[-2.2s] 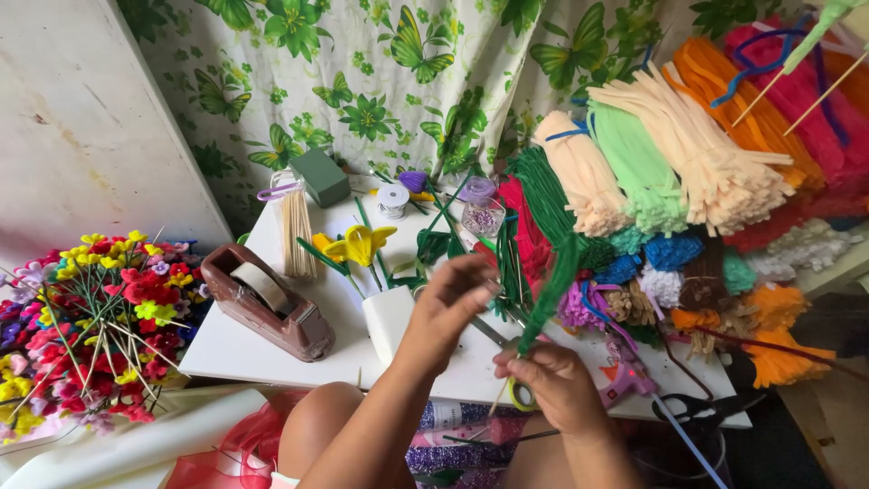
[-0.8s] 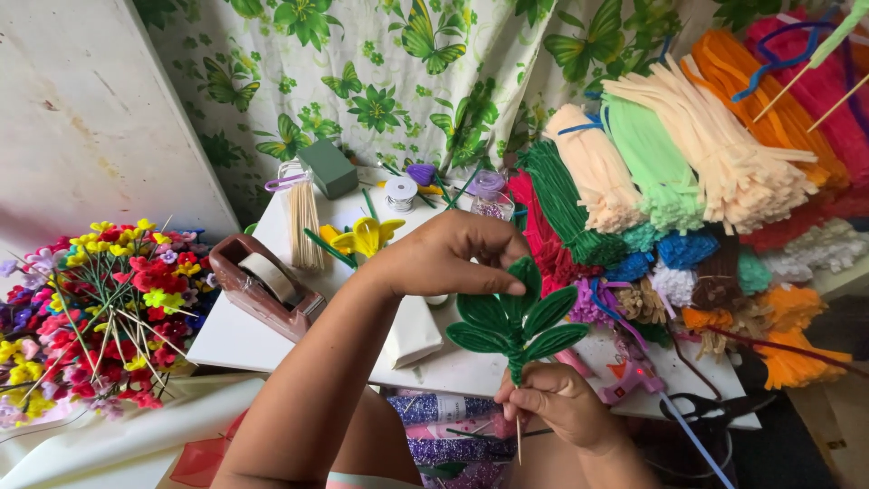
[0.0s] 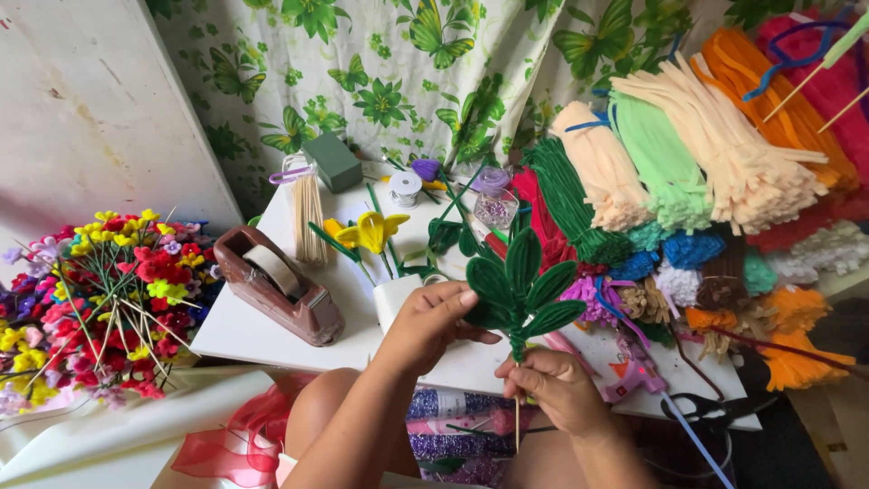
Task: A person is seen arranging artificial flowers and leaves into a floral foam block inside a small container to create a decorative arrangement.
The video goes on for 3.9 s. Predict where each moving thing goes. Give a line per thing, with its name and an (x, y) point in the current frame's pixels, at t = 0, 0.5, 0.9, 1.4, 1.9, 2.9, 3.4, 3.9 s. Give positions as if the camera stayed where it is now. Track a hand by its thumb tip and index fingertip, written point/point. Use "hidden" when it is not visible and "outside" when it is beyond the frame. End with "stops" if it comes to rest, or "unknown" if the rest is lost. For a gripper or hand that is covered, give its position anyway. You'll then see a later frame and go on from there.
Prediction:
green pipe-cleaner leaf sprig: (519, 299) (505, 317) (520, 277) (519, 270) (576, 214) (525, 203) (519, 234) (516, 239)
white foam-filled container with yellow flowers: (396, 302) (396, 302) (406, 320) (409, 317) (440, 333) (439, 344) stops
left hand: (475, 297)/(478, 318) (490, 315)/(491, 319) (392, 295)/(368, 296) (404, 296)/(380, 309) (445, 356)/(420, 304) (452, 362)/(441, 314) stops
right hand: (514, 372)/(501, 376) (509, 359)/(505, 364) (508, 337)/(498, 349) (504, 334)/(495, 344) (534, 274)/(529, 277) (488, 266)/(484, 267) (495, 282)/(484, 278) (505, 323)/(496, 316)

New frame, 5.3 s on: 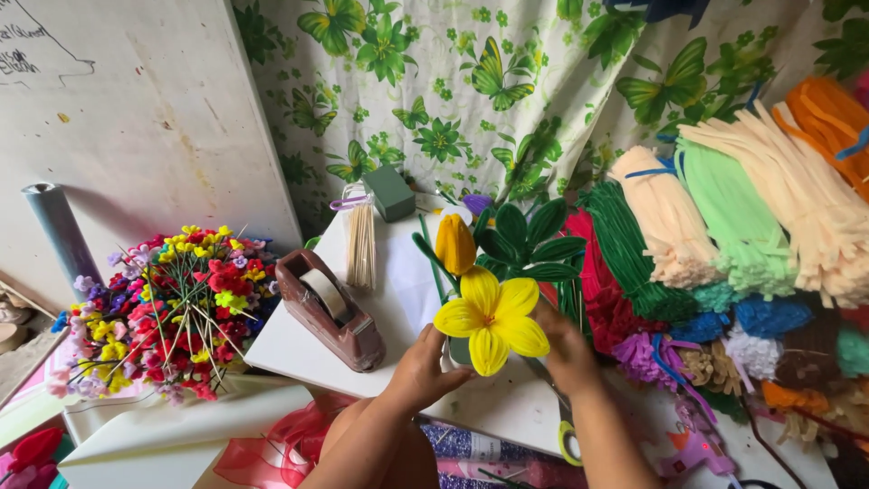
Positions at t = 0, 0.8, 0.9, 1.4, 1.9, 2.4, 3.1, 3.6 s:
green pipe-cleaner leaf sprig: (527, 247) (524, 241) (523, 239) (522, 246) (517, 255) (505, 253) (494, 251) (494, 251)
left hand: (473, 375)/(458, 322) (472, 373)/(458, 319) (472, 374)/(458, 319) (473, 374)/(457, 320) (475, 376)/(457, 325) (475, 376)/(459, 322) (463, 363)/(449, 304) (462, 363)/(441, 305)
right hand: (532, 322)/(517, 297) (529, 262)/(499, 249) (535, 265)/(508, 242) (608, 225)/(578, 198) (476, 212)/(469, 222) (479, 218)/(470, 209) (496, 373)/(504, 325) (462, 360)/(480, 314)

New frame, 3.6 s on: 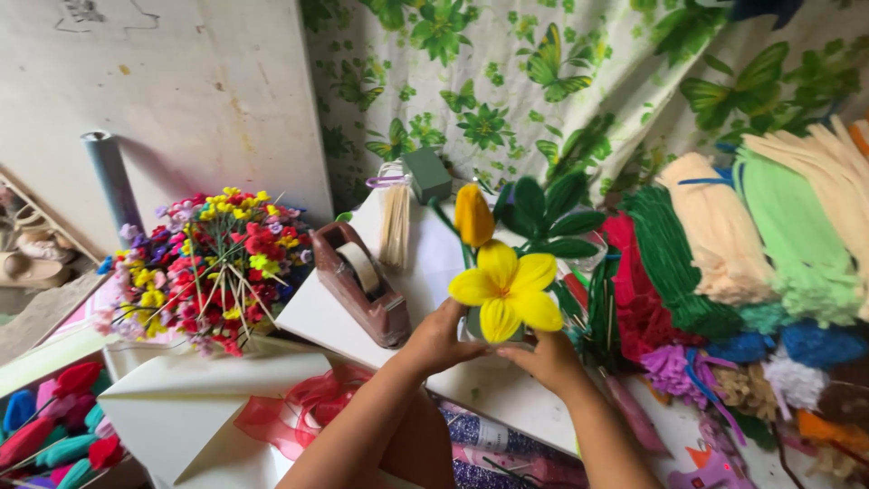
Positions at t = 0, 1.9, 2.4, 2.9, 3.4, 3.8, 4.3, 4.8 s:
bunch of small yellow flower sprigs: hidden hidden hidden hidden (138, 186) (137, 173) (172, 187) (375, 312)
yellow three-blossom sprig: hidden hidden hidden hidden hidden hidden (228, 187) (445, 334)
left hand: (489, 350)/(473, 291) (241, 241)/(228, 244) (233, 239)/(223, 247) (229, 241)/(224, 248) (176, 215)/(175, 218) (160, 205)/(159, 205) (200, 227)/(210, 221) (388, 309)/(406, 298)

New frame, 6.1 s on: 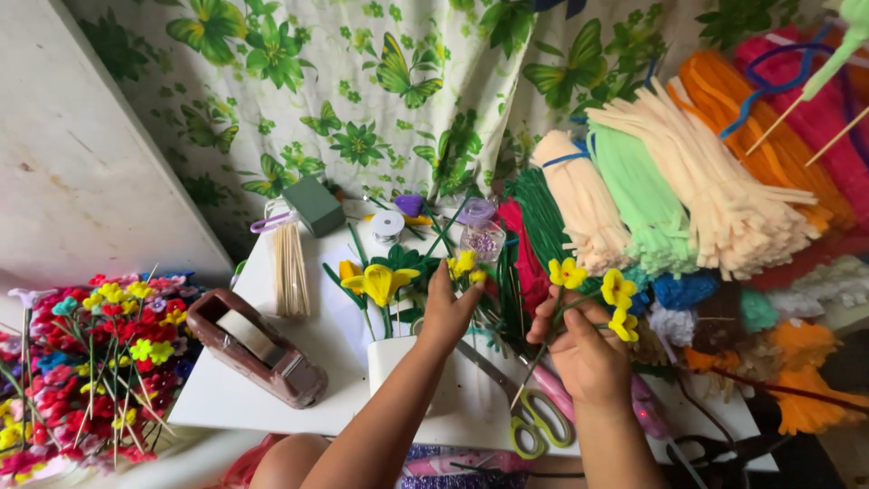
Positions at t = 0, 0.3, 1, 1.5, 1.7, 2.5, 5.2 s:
yellow three-blossom sprig: (597, 292) (569, 299) (543, 376) (497, 370) (508, 355) (486, 354) hidden
left hand: (485, 288)/(460, 264) (515, 374)/(522, 362) (464, 377)/(472, 363) (429, 391)/(432, 384) (416, 377)/(423, 371) (407, 372)/(412, 372) (151, 356)/(151, 332)
right hand: (572, 314)/(553, 295) (542, 323)/(522, 322) (515, 367)/(499, 358) (484, 371)/(485, 388) (506, 355)/(499, 365) (469, 383)/(466, 366) unknown

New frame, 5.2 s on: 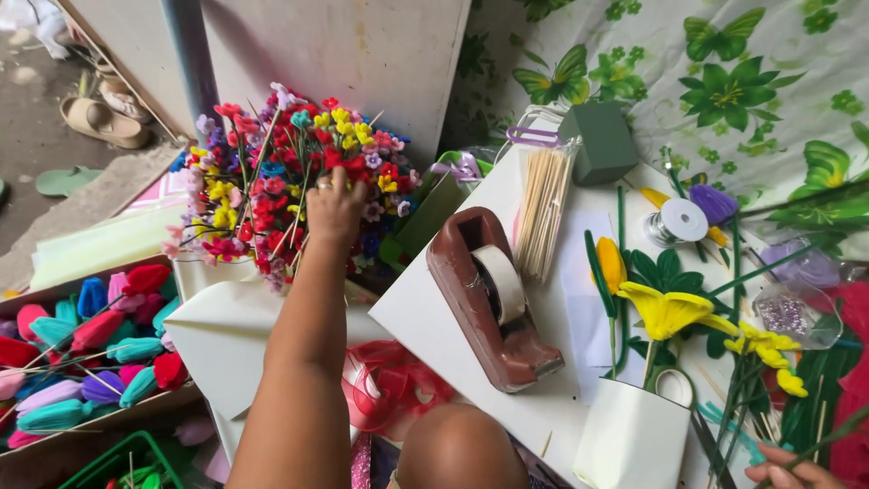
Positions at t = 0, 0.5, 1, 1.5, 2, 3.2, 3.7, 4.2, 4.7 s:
yellow three-blossom sprig: hidden (782, 304) (719, 292) stops
neon yellow-green three-blossom sprig: hidden (286, 156) (627, 408) hidden outside outside outside outside outside
left hand: (345, 214)/(355, 191) (292, 162)/(289, 160) (629, 410)/(641, 366) outside outside outside outside outside outside

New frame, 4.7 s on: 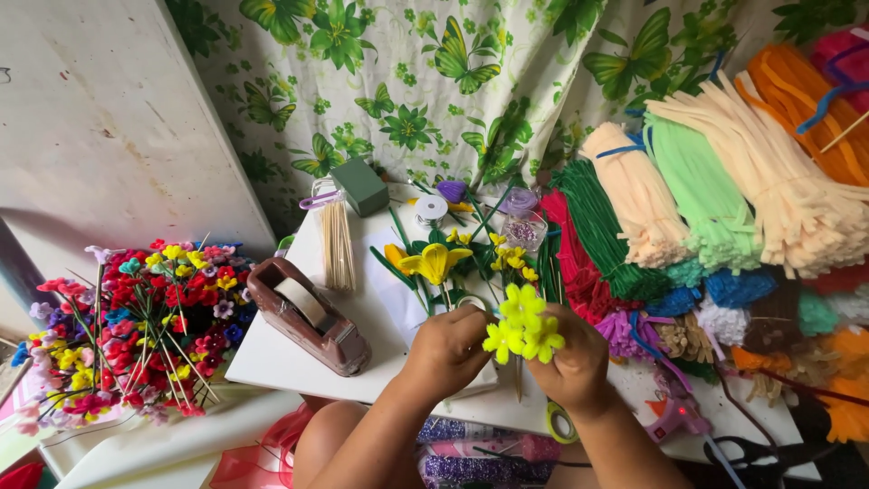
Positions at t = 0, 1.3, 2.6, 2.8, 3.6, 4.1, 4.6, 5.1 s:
white foam-filled container with yellow flowers: (475, 375) (475, 375) (475, 375) (475, 375) (475, 375) (481, 358) (467, 342) (469, 349)
neon yellow-green three-blossom sprig: (523, 327) (541, 346) (520, 298) (513, 309) (557, 290) (631, 260) (577, 227) (576, 231)
left hand: (484, 341)/(489, 334) (512, 347)/(512, 335) (500, 331)/(493, 330) (504, 342)/(490, 339) (446, 337)/(416, 327) (456, 362)/(432, 336) (449, 367)/(426, 321) (454, 370)/(426, 323)
right hand: (525, 340)/(534, 318) (523, 343)/(525, 345) (526, 336)/(528, 315) (512, 358)/(517, 351) (516, 345)/(506, 348) (550, 310)/(539, 308) (506, 296)/(501, 287) (508, 297)/(503, 298)

